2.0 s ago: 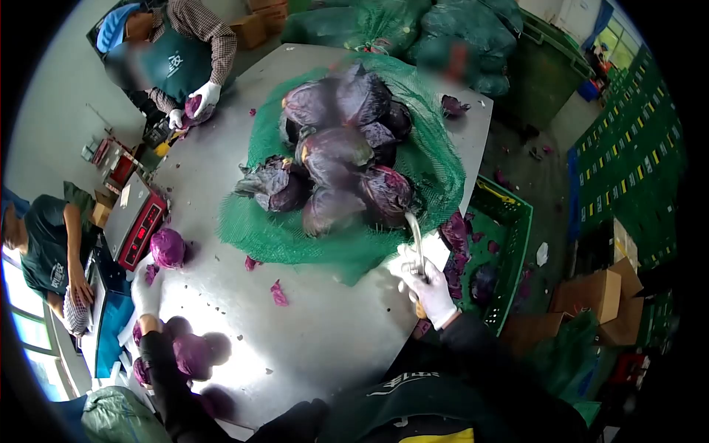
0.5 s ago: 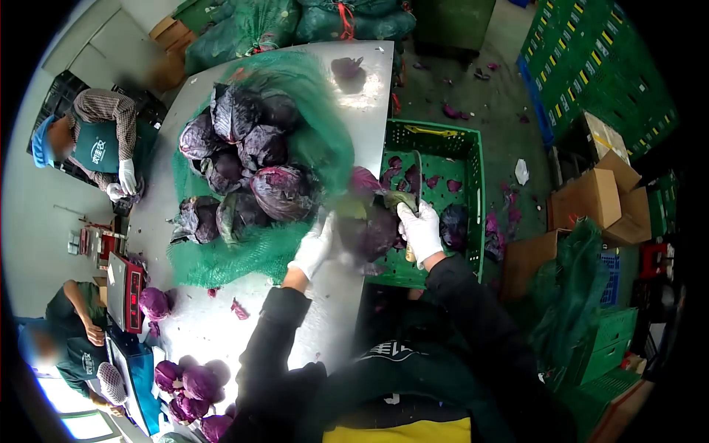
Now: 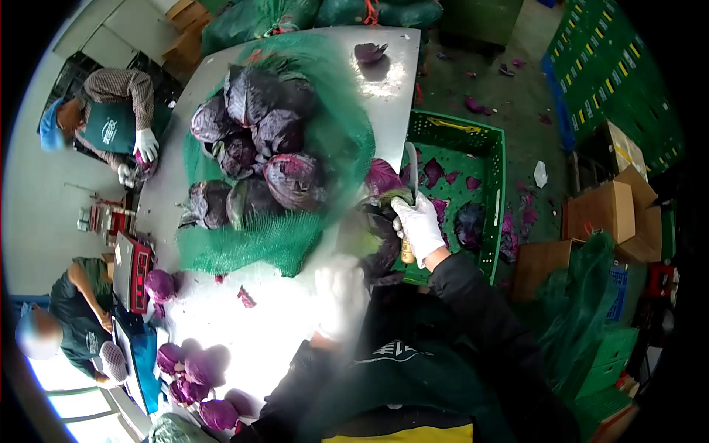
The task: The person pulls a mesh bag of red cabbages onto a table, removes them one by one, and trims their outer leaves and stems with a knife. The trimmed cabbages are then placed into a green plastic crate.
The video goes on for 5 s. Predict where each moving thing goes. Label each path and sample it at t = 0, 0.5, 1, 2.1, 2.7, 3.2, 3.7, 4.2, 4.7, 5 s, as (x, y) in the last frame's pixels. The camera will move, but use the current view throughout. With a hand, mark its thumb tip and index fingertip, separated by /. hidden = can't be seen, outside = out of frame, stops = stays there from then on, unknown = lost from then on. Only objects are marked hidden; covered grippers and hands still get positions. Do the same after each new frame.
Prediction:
curved knife with wooden handle: (412, 183) (364, 195) (387, 202) (417, 177) (378, 251) (377, 240) (382, 242) (417, 197) (390, 226) (381, 228)
red cabbage with greenish outer leaves: (368, 238) (355, 232) (359, 235) (345, 245) (340, 240) (339, 238) (344, 241) (361, 244) stops
left hand: (353, 273)/(345, 259) (368, 260)/(351, 218) (382, 253)/(358, 220) (363, 246)/(355, 224) (345, 223)/(333, 204) (349, 230)/(338, 212) (361, 245)/(353, 231) (376, 270)/(345, 221) (369, 268)/(339, 222) (379, 267)/(341, 219)
right hand: (392, 201)/(397, 200) (351, 252)/(364, 203) (386, 235)/(402, 204) (424, 186)/(419, 173) (393, 276)/(395, 252) (382, 257)/(388, 248) (382, 258)/(384, 241) (419, 219)/(427, 184) (393, 246)/(391, 222) (385, 249)/(384, 221)

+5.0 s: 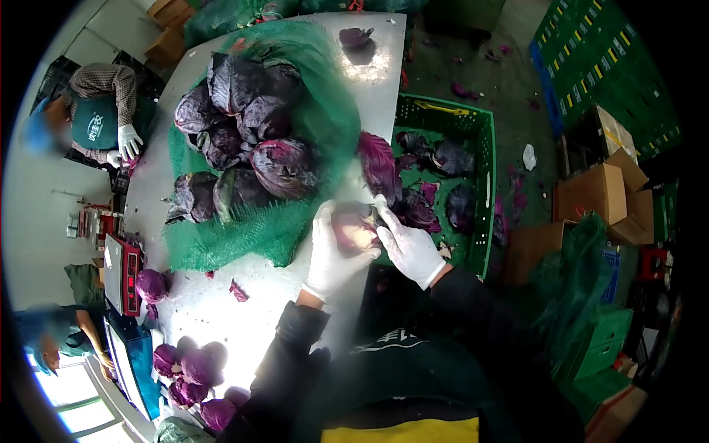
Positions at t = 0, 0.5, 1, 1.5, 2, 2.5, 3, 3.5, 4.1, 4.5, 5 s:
curved knife with wooden handle: (374, 210) (374, 208) (383, 207) (418, 178) (382, 198) (401, 175) (383, 231) (396, 206) (391, 206) (375, 201) (402, 191)
red cabbage with greenish outer leaves: (354, 229) (351, 229) (358, 225) (360, 222) (363, 217) (359, 230) (348, 227) (367, 220) (363, 213) (369, 212) (370, 212)
left hand: (374, 251)/(333, 203) (364, 261)/(334, 203) (360, 264)/(345, 198) (378, 248)/(339, 196) (383, 244)/(355, 193) (372, 263)/(335, 207) (353, 244)/(320, 212) (366, 246)/(364, 187) (378, 235)/(340, 187) (381, 233)/(358, 183) (377, 241)/(358, 181)
right hand: (379, 232)/(377, 203) (364, 231)/(370, 191) (376, 220)/(380, 200) (418, 195)/(423, 191) (384, 229)/(386, 192) (411, 190)/(404, 187) (368, 238)/(373, 201) (381, 223)/(381, 196) (381, 219)/(386, 202) (397, 214)/(405, 213) (403, 205)/(408, 190)

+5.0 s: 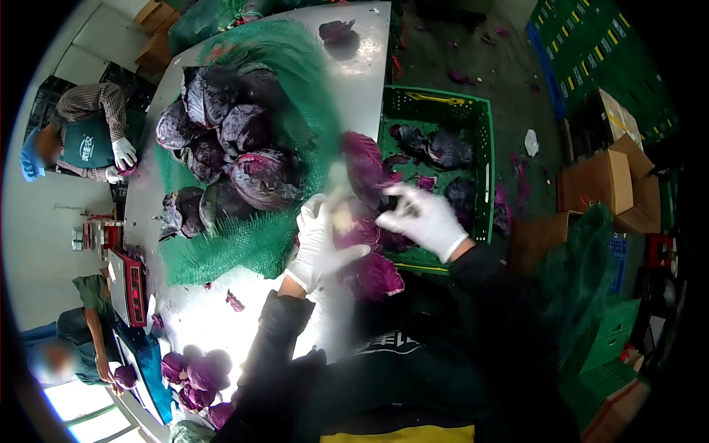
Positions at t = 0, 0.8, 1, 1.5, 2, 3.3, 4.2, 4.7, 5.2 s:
curved knife with wooden handle: (384, 200) (375, 203) (399, 194) (378, 212) (408, 162) (403, 169) (365, 168) (365, 179) (393, 171)
red cabbage with greenish outer leaves: (352, 224) (346, 229) (338, 226) (353, 221) (359, 221) (330, 237) (336, 211) (321, 227) (312, 244)
left hand: (362, 253)/(338, 192) (364, 254)/(319, 203) (353, 246)/(313, 201) (366, 242)/(327, 190) (379, 240)/(336, 192) (337, 264)/(297, 220) (285, 207)/(322, 184) (290, 242)/(295, 192) (276, 257)/(292, 211)
right hand: (385, 217)/(391, 198) (362, 226)/(369, 210) (395, 225)/(401, 211) (361, 232)/(368, 201) (413, 180)/(418, 171) (407, 185)/(402, 177) (357, 207)/(355, 167) (355, 243)/(355, 204) (380, 202)/(379, 194)

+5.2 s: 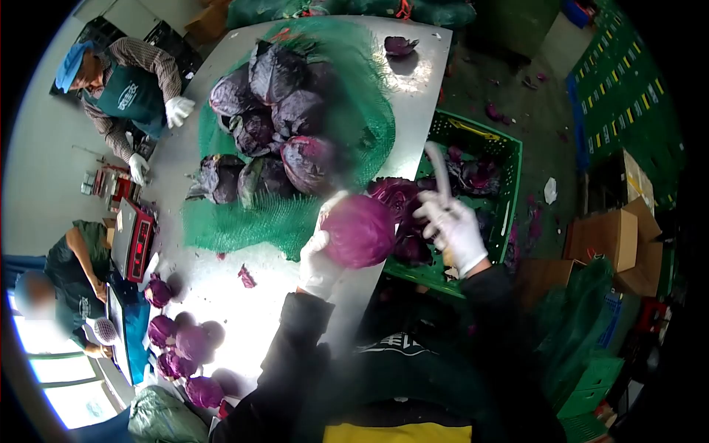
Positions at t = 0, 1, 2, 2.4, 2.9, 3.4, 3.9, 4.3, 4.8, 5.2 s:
curved knife with wooden handle: (441, 183) (309, 255) (331, 235) (457, 200) (440, 189) (407, 232) (401, 234) (401, 199) (462, 172) (424, 186)
red cabbage with greenish outer leaves: (358, 230) (159, 341) hidden hidden hidden hidden hidden hidden hidden hidden
red cabbage with purple veined leaves: (311, 164) (311, 164) (311, 164) (322, 163) (392, 204) (371, 247) (370, 239) (364, 237) (383, 209) (394, 206)
left hand: (325, 234)/(342, 197) (171, 349)/(147, 335) (145, 304)/(138, 294) (310, 142)/(302, 136) (388, 206)/(376, 172) (378, 264)/(353, 211) (384, 252)/(353, 207) (372, 263)/(346, 209) (401, 228)/(373, 175) (400, 218)/(381, 171)
right hand: (426, 207)/(423, 201) (314, 285)/(308, 268) (325, 259)/(322, 250) (438, 214)/(439, 207) (426, 204)/(428, 189) (418, 254)/(416, 239) (402, 248)/(406, 240) (400, 230)/(400, 205) (462, 189)/(461, 180) (429, 198)/(433, 179)

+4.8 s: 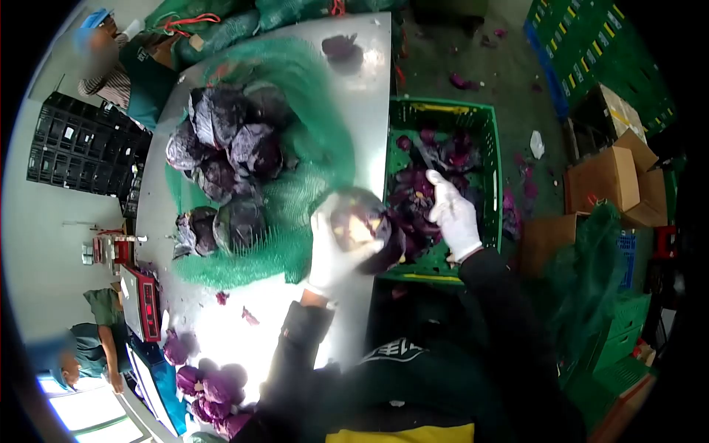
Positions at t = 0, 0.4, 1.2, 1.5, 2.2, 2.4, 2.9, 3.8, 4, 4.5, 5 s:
curved knife with wooden handle: (428, 166) (389, 195) (379, 205) (376, 208) (351, 227) (415, 179) (364, 211) (370, 213) (371, 215) (360, 215) (388, 194)
red cabbage with purple veined leaves: (354, 227) (365, 221) (356, 237) (355, 249) (356, 251) (351, 252) (358, 253) (358, 241) (359, 233) (361, 236) (369, 224)
left hand: (376, 244)/(333, 197) (374, 232)/(341, 190) (369, 263)/(332, 210) (369, 279)/(340, 226) (374, 278)/(347, 222) (371, 278)/(328, 233) (372, 280)/(326, 231) (380, 266)/(339, 215) (388, 260)/(355, 207) (381, 266)/(354, 204) (377, 250)/(357, 196)
right hand: (432, 186)/(430, 174) (397, 206)/(397, 184) (397, 218)/(404, 186) (386, 229)/(386, 210) (373, 240)/(380, 228) (424, 189)/(429, 193) (369, 232)/(364, 214) (387, 248)/(376, 208) (387, 240)/(374, 205) (375, 244)/(375, 208) (390, 204)/(390, 200)

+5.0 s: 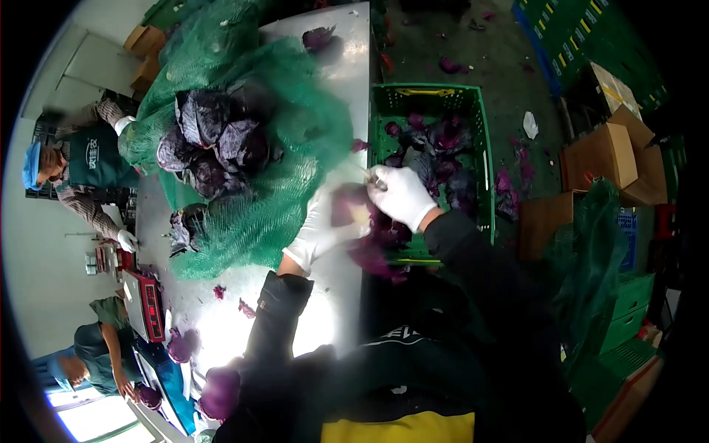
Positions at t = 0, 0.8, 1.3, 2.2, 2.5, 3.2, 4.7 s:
curved knife with wooden handle: (368, 177) (430, 161) (365, 214) (399, 152) (355, 210) (377, 208) (346, 212)
red cabbage with purple veined leaves: (352, 208) (337, 217) (336, 224) (338, 229) (345, 237) (355, 234) (339, 231)
left hand: (360, 233)/(337, 181) (345, 245)/(311, 194) (346, 240)/(311, 200) (349, 252)/(313, 207) (353, 263)/(330, 207) (368, 269)/(357, 220) (363, 254)/(327, 203)
right hand: (371, 187)/(371, 183) (426, 187)/(434, 168) (363, 227)/(366, 208) (394, 177)/(398, 167) (363, 228)/(365, 207) (371, 221)/(373, 213) (361, 239)/(364, 211)

